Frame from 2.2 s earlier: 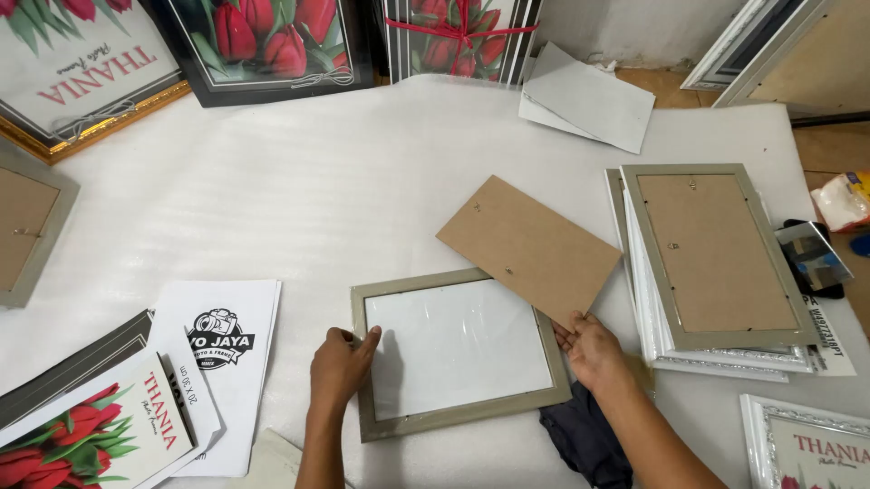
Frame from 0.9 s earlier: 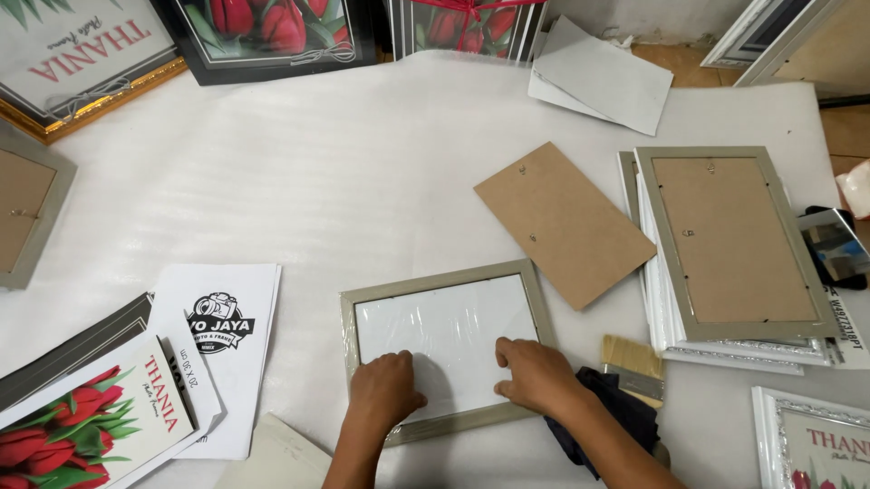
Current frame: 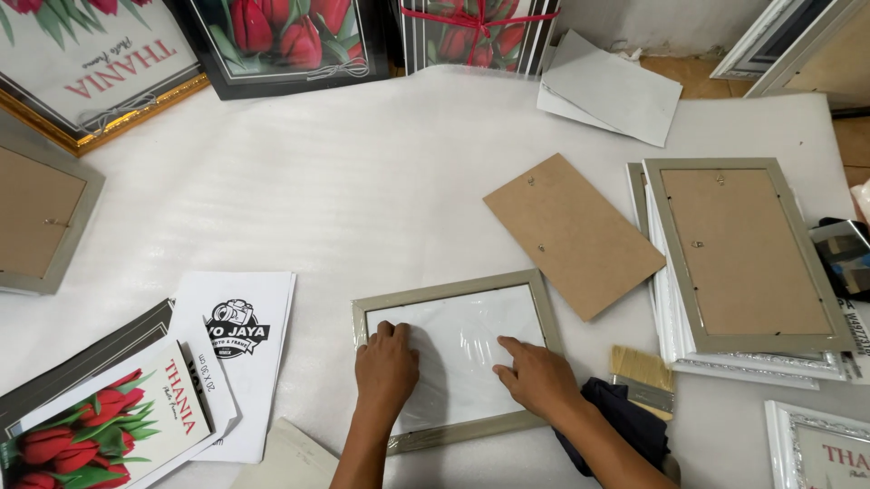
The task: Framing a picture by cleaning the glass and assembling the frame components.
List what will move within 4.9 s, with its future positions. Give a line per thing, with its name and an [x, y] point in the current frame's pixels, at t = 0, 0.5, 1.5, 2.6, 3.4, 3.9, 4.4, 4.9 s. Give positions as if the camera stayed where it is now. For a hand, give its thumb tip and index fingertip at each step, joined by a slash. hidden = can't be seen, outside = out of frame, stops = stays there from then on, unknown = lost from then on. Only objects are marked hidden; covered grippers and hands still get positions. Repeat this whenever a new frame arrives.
grey-green picture frame with glass: [459, 356] [459, 361] [464, 354] [460, 333] [459, 341] stops
clear plastic wrap: [462, 352] [463, 394] [442, 467] [462, 449] stops
white paper insert: [459, 356] [459, 356] [459, 356] [458, 330] [455, 329] [452, 332] [465, 326] [487, 288]
left hand: [408, 351]/[403, 334] [441, 393]/[443, 391] [372, 341]/[355, 367] [424, 372]/[378, 311] [411, 364]/[393, 317] [410, 365]/[389, 320] [407, 357]/[384, 320] [393, 324]/[389, 319]
right hand: [502, 367]/[505, 342] [508, 378]/[497, 364] outside/[547, 467] [488, 373]/[542, 338] [487, 357]/[509, 329] [511, 336]/[510, 337] [554, 323]/[551, 332] [574, 299]/[567, 307]

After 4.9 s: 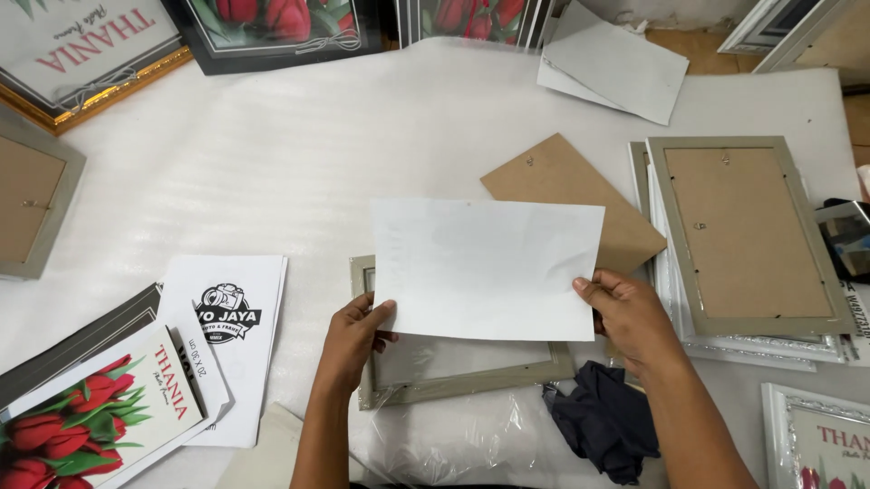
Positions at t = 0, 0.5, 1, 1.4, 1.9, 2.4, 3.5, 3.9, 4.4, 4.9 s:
white paper insert: [487, 269] [378, 215] [442, 232] [466, 247] [495, 244] [528, 249] [579, 168] [516, 156] [620, 81] [625, 79]
left hand: [390, 306]/[386, 300] [345, 290]/[345, 285] [361, 290]/[368, 284] [380, 294]/[386, 291] [419, 303]/[426, 291] [439, 320]/[442, 302] [423, 302]/[425, 295] [421, 299]/[423, 293] [421, 297]/[424, 292] [414, 303]/[412, 293]
right hand: [577, 280]/[569, 288] [548, 283]/[543, 283] [592, 262]/[542, 276] [555, 277]/[543, 288] [525, 298]/[511, 309] [537, 297]/[528, 305] [577, 203]/[564, 209] [521, 190]/[509, 194] [610, 113]/[600, 110] [532, 303]/[523, 297]

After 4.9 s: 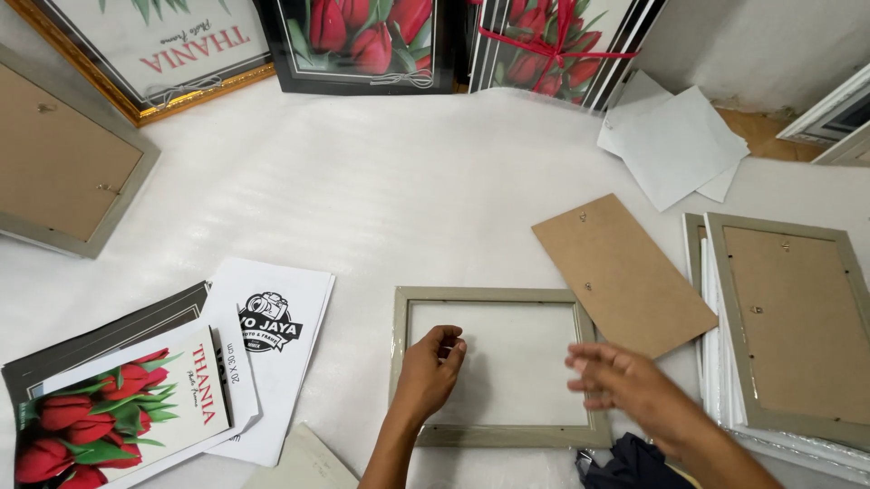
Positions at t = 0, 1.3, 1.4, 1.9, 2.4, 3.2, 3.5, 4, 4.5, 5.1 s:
city skyscraper print with cream back: hidden hidden hidden hidden [221, 356] [493, 360] [546, 410] [506, 350] [549, 332] [498, 290]
stack of printed inserts: [177, 374] [177, 374] [180, 377] [158, 383] [137, 379] [166, 358] stops
left hand: [461, 346]/[458, 335] [307, 384]/[248, 374] [326, 384]/[247, 375] [257, 383]/[252, 384] [250, 381]/[214, 384] [448, 364]/[460, 351] [422, 350]/[438, 346] [393, 333]/[401, 330] [424, 331]/[424, 322] [453, 329]/[450, 323]
right hand: [582, 367]/[570, 357] [520, 444]/[523, 410] [521, 442]/[524, 409] [519, 440]/[521, 406] [519, 442]/[523, 409] [541, 408]/[540, 392] [640, 372]/[576, 374] [662, 381]/[578, 358] [632, 377]/[616, 357] [580, 374]/[575, 372]

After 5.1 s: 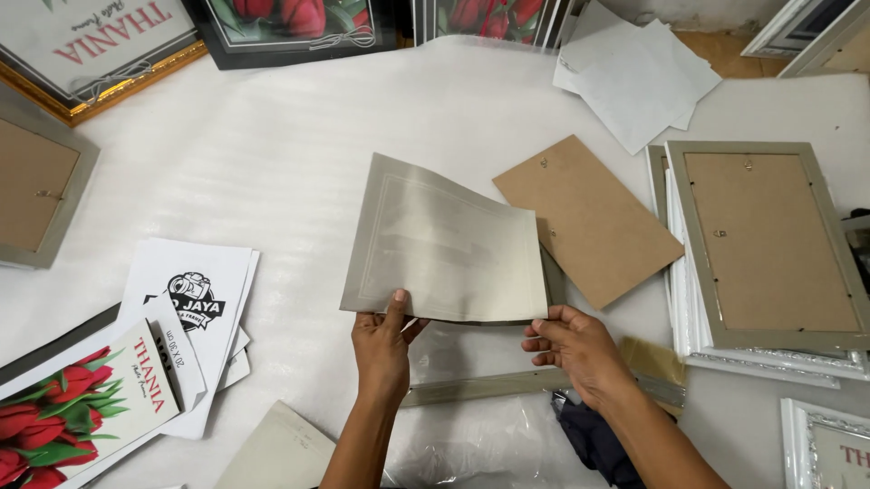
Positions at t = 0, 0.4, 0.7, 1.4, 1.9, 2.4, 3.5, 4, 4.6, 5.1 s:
city skyscraper print with cream back: [446, 249] [455, 238] [449, 238] [447, 265] [473, 261] [460, 269] [442, 272] [458, 267] [444, 280] [465, 318]
left hand: [399, 292]/[400, 287] [398, 291]/[412, 302] [390, 290]/[406, 297] [474, 323]/[477, 335] [461, 313]/[470, 328] [461, 315]/[475, 330] [451, 304]/[456, 328] [476, 325]/[481, 344] [320, 279]/[324, 285] [455, 351]/[435, 297]
right hand: [537, 324]/[533, 323] [545, 310]/[544, 315] [538, 318]/[531, 320] [513, 340]/[515, 347] [516, 337]/[510, 342] [512, 341]/[507, 346] [513, 337]/[508, 351] [510, 338]/[515, 354] [543, 320]/[552, 334] [568, 359]/[577, 370]

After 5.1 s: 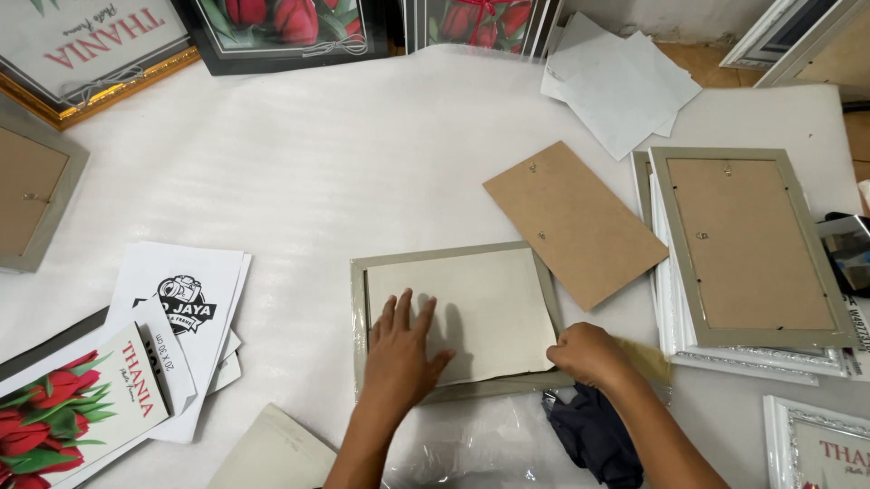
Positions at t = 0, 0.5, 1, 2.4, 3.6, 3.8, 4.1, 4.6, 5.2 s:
left hand: [449, 352]/[428, 299] [442, 378]/[423, 307] [441, 382]/[415, 311] [403, 375]/[357, 354] [431, 381]/[433, 371] [442, 381]/[432, 351] [430, 382]/[428, 375] [441, 386]/[449, 377] [405, 375]/[404, 373]
right hand: [559, 358]/[568, 369] [551, 355]/[567, 320] [530, 357]/[539, 304] [528, 343]/[555, 306] [504, 389]/[499, 376] [501, 386]/[500, 377] [502, 372]/[500, 375] [500, 389]/[482, 378] [539, 365]/[524, 375]

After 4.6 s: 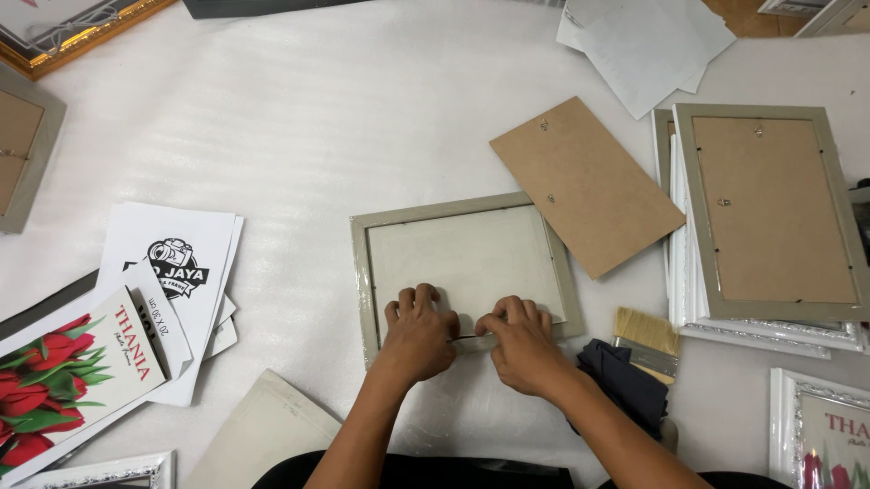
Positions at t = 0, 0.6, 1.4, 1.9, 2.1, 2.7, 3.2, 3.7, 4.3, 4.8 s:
clear plastic wrap: [465, 403] [465, 403] [465, 403] [465, 403] [465, 403] [441, 399] [452, 395] [451, 399] [458, 403] [458, 403]
city skyscraper print with cream back: [464, 274] [463, 276] [464, 278] [466, 276] [463, 276] [466, 276] [463, 275] [464, 256] [251, 156] [317, 182]
left hand: [443, 346]/[450, 337] [406, 334]/[404, 332] [399, 345]/[406, 344] [386, 333]/[367, 345] [383, 300]/[357, 316] [398, 327]/[402, 326] [415, 343]/[418, 344] [414, 314]/[412, 318] [264, 266]/[267, 268] [289, 257]/[246, 267]
right hand: [503, 349]/[485, 338] [543, 327]/[528, 336] [537, 330]/[536, 334] [502, 421]/[506, 399] [482, 468]/[469, 433] [489, 432]/[484, 432] [491, 437]/[485, 440] [486, 440]/[490, 430] [614, 330]/[630, 301] [619, 343]/[647, 323]

